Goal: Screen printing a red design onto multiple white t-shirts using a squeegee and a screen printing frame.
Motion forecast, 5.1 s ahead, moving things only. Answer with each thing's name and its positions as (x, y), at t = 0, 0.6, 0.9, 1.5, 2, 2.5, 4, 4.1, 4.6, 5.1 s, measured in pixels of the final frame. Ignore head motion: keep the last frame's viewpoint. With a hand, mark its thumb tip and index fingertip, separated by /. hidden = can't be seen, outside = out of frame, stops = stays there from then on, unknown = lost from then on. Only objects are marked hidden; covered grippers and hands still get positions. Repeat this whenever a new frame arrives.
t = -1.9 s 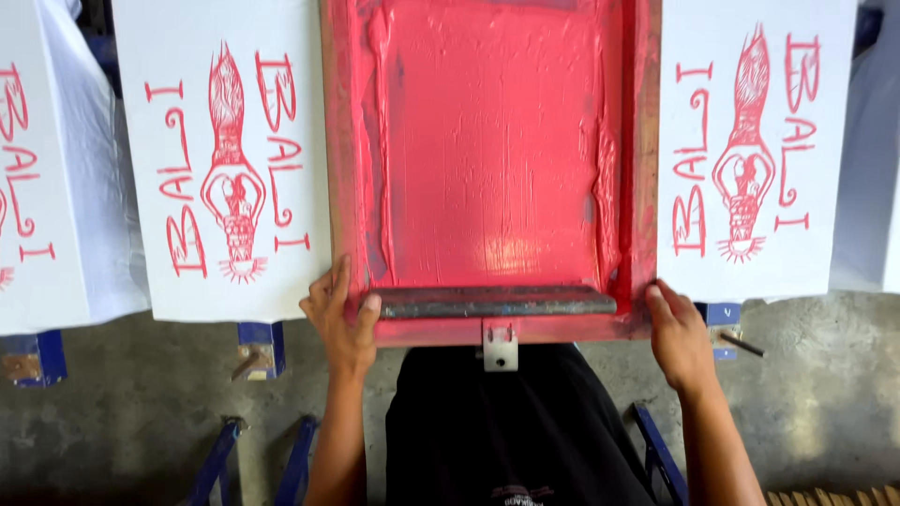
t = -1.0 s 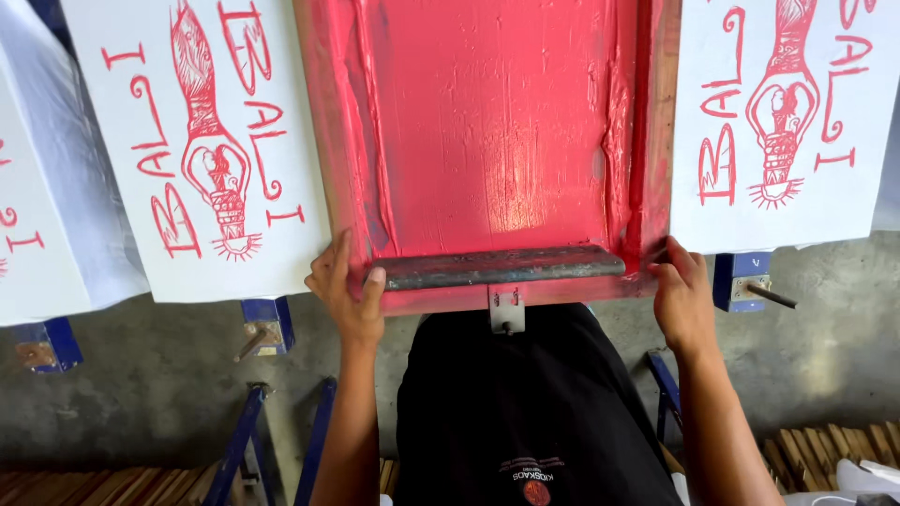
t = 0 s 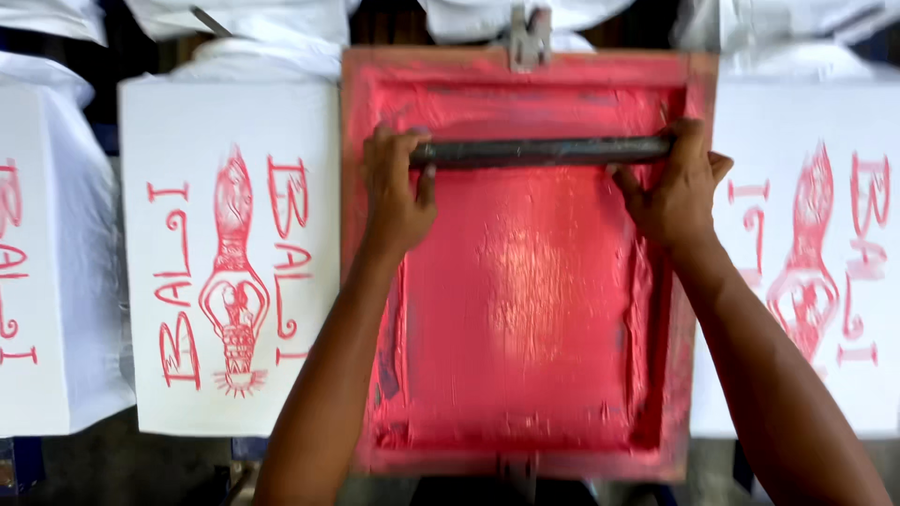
wooden screen printing frame with red ink: (523, 267) (523, 267) (520, 257) (530, 298) (520, 288) (514, 297) (305, 292) (367, 268) (425, 287) (428, 274)
long dark squeegee: (541, 152) (541, 470) (541, 484) outside (528, 300) (527, 433) (246, 490) (318, 471) (408, 487) (395, 402)
left hand: (431, 166)/(431, 139) (427, 478)/(439, 471) outside outside outside outside outside (152, 479)/(132, 421) (266, 479)/(245, 431) (271, 420)/(268, 396)
right hand: (610, 168)/(667, 136) (618, 464)/(654, 468) outside/(546, 475) outside (540, 312)/(528, 303) (547, 439)/(525, 445) outside/(437, 489) (505, 471)/(505, 465) outside/(585, 482) (499, 408)/(517, 390)

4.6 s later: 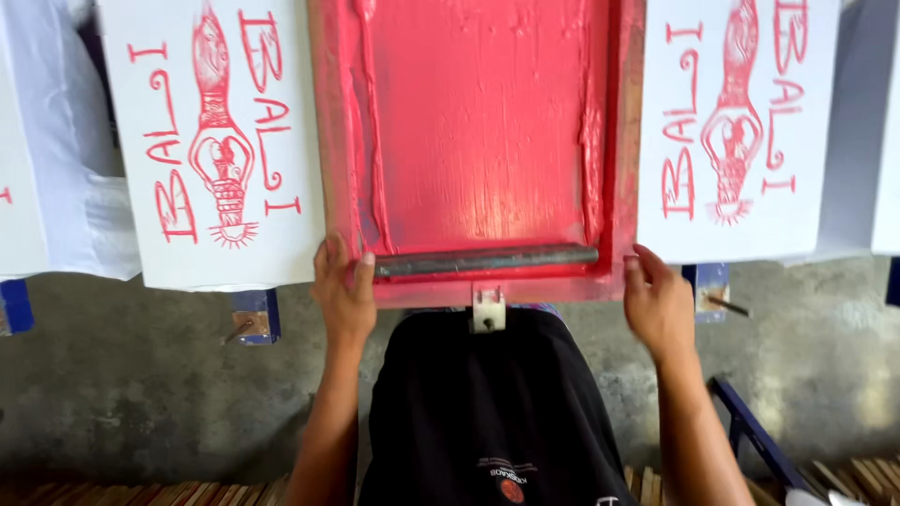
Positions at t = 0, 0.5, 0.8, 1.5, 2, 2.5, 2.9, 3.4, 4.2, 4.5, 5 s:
wooden screen printing frame with red ink: (478, 124) (481, 109) (481, 109) (481, 109) (476, 119) (469, 139) (471, 135) (458, 123) (469, 144) (394, 170) (410, 147)
long dark squeegee: (487, 261) (474, 186) outside (499, 249) (501, 252) (501, 298) (468, 61) (466, 219) (469, 291) (387, 324) (399, 286)
left hand: (368, 258)/(339, 235) (375, 197)/(375, 167) outside (396, 270)/(413, 255) (482, 326)/(480, 350) (481, 344)/(478, 368) (482, 338)/(477, 360) (369, 295)/(376, 322) (283, 299)/(254, 242) (219, 337)/(192, 289) (226, 293)/(212, 249)
right hand: (631, 260)/(631, 251) (556, 200)/(573, 179) outside (566, 250)/(591, 238) (502, 259)/(492, 243) (503, 308)/(485, 286) (464, 60)/(456, 57) (464, 222)/(448, 217) (622, 279)/(626, 276) (576, 280)/(562, 325) (600, 265)/(579, 301)

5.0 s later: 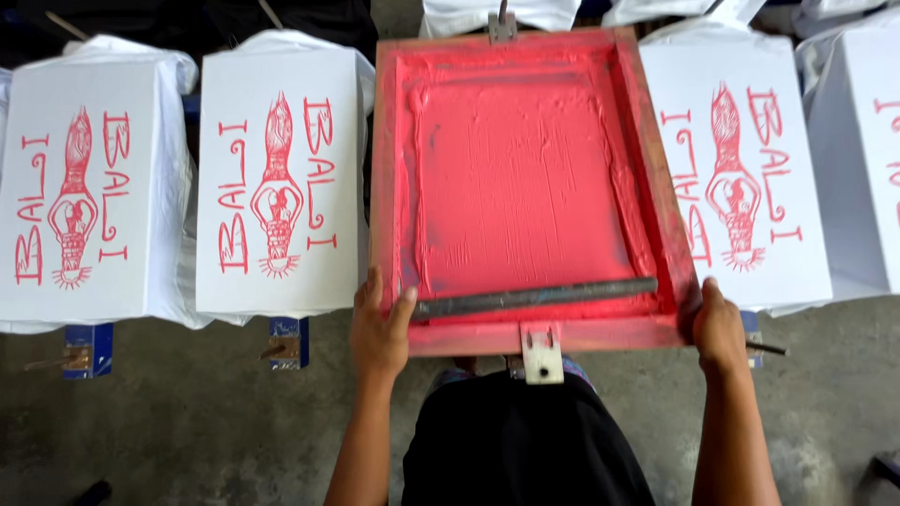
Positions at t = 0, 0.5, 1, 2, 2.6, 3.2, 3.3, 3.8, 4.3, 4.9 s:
wooden screen printing frame with red ink: (527, 190) (519, 195) (517, 174) (517, 174) (513, 193) (518, 206) (517, 202) (516, 195) (514, 198) (531, 219)
long dark squeegee: (534, 298) (527, 300) (516, 285) (538, 288) (540, 292) (555, 317) (548, 298) (507, 108) (532, 297) (537, 321)
left hand: (409, 291)/(376, 265) (424, 298)/(395, 270) (456, 311)/(432, 278) (450, 309)/(464, 287) (524, 343)/(523, 367) (531, 361)/(532, 392) (529, 360)/(529, 391) (524, 356)/(523, 380) (427, 297)/(389, 271) (406, 316)/(367, 282)
right hand: (713, 280)/(691, 319) (682, 284)/(667, 314) (579, 293)/(591, 270) (601, 299)/(622, 283) (545, 298)/(536, 287) (557, 328)/(547, 314) (552, 306)/(540, 296) (519, 115)/(501, 98) (535, 309)/(524, 289) (696, 314)/(702, 309)

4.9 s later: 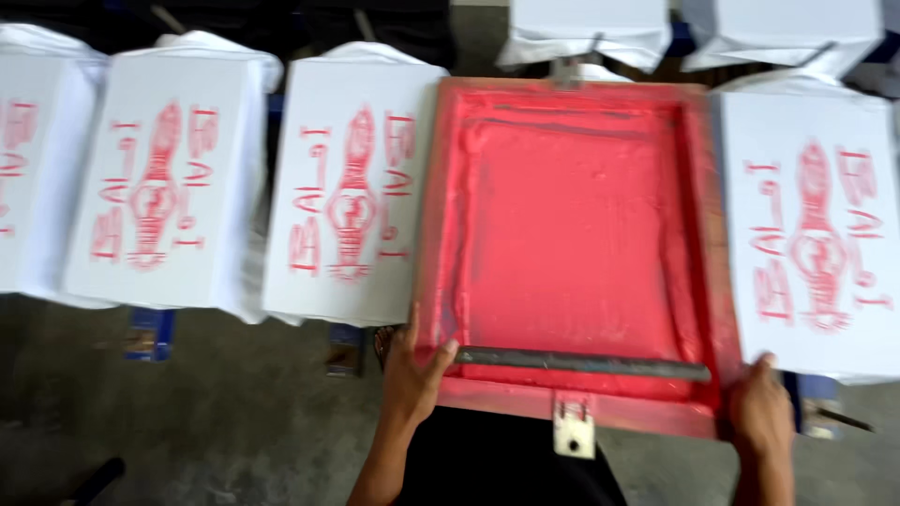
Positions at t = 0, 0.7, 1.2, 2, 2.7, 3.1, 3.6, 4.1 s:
wooden screen printing frame with red ink: (577, 253) (414, 235) (455, 207) (477, 229) (477, 229) (477, 229) (469, 209) (468, 227)
long dark squeegee: (579, 364) (331, 331) (401, 313) (408, 299) (447, 205) (435, 321) (437, 312) (434, 353)
left hand: (451, 344)/(413, 302) (178, 308)/(183, 273) (275, 292)/(268, 267) (322, 301)/(323, 286) (361, 204)/(362, 196) (346, 323)/(351, 315) (424, 387)/(423, 410) (418, 410)/(422, 428)
right hand: (750, 379)/(756, 374) (516, 328)/(495, 375) (565, 316)/(550, 343) (474, 314)/(490, 288) (502, 225)/(531, 200) (498, 330)/(518, 327) (431, 316)/(430, 299) (431, 366)/(420, 344)

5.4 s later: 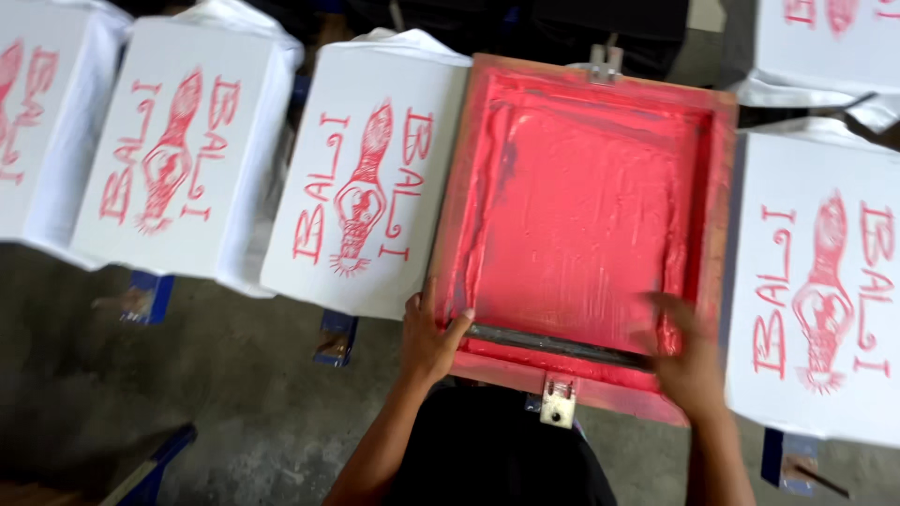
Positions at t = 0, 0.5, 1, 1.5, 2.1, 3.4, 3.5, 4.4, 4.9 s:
wooden screen printing frame with red ink: (584, 236) (597, 257) (551, 230) (534, 221) (543, 203) (542, 204) (541, 214) stops
long dark squeegee: (562, 347) (599, 376) (532, 331) (510, 324) (513, 285) (531, 318) (532, 320) (536, 248) (542, 181)
left hand: (472, 316)/(429, 274) (480, 336)/(439, 288) (415, 298)/(390, 265) (418, 295)/(395, 266) (433, 277)/(434, 250) (498, 355)/(474, 384) (510, 369)/(484, 391) (499, 394)/(493, 405) (488, 387)/(472, 401)
right hand: (636, 331)/(641, 293) (762, 368)/(728, 395) (698, 353)/(677, 354) (665, 331)/(653, 349) (573, 312)/(588, 292) (569, 341)/(577, 319) (529, 334)/(525, 312) (540, 250)/(523, 244) (545, 184)/(528, 174)

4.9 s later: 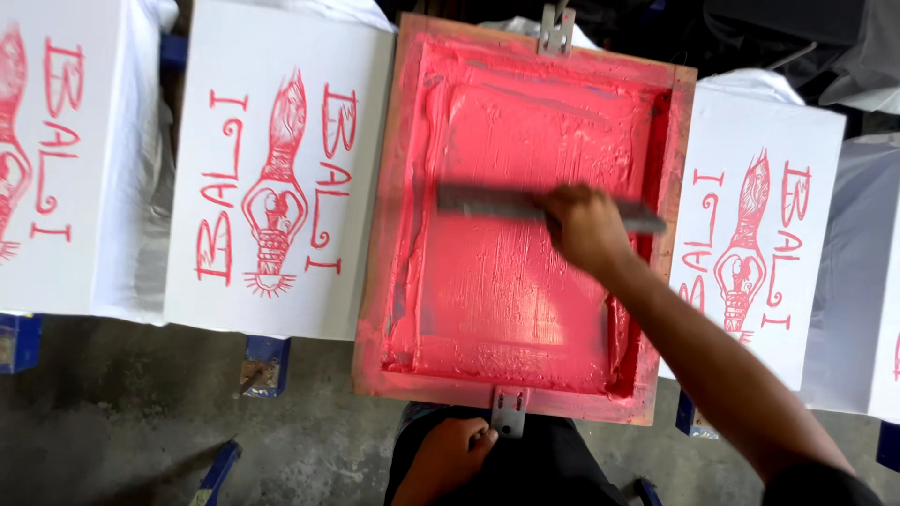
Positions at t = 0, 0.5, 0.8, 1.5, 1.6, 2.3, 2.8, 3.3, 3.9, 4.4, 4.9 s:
wooden screen printing frame with red ink: (523, 222) (539, 229) (548, 228) (511, 212) (514, 205) (499, 229) (502, 238) (507, 220) (507, 220) (507, 220) (499, 208)
long dark squeegee: (548, 208) (525, 384) (541, 384) (522, 365) (511, 362) (495, 371) (500, 358) (499, 327) (536, 112) (512, 347) (511, 360)
left hand: (493, 434)/(477, 451) (405, 352)/(370, 309) (415, 376)/(374, 321) (387, 354)/(352, 314) (383, 347)/(351, 307) (381, 352)/(360, 310) (382, 333)/(366, 297) (417, 336)/(415, 304) (448, 100)/(447, 86) (418, 344)/(426, 335) (480, 408)/(474, 434)
right hand: (553, 212)/(532, 199) (634, 363)/(622, 353) (675, 361)/(644, 397) (681, 363)/(657, 379) (662, 368)/(644, 373) (649, 380)/(641, 408) (657, 382)/(645, 365) (554, 346)/(577, 317) (592, 142)/(632, 120) (566, 362)/(597, 349) (510, 371)/(504, 353)

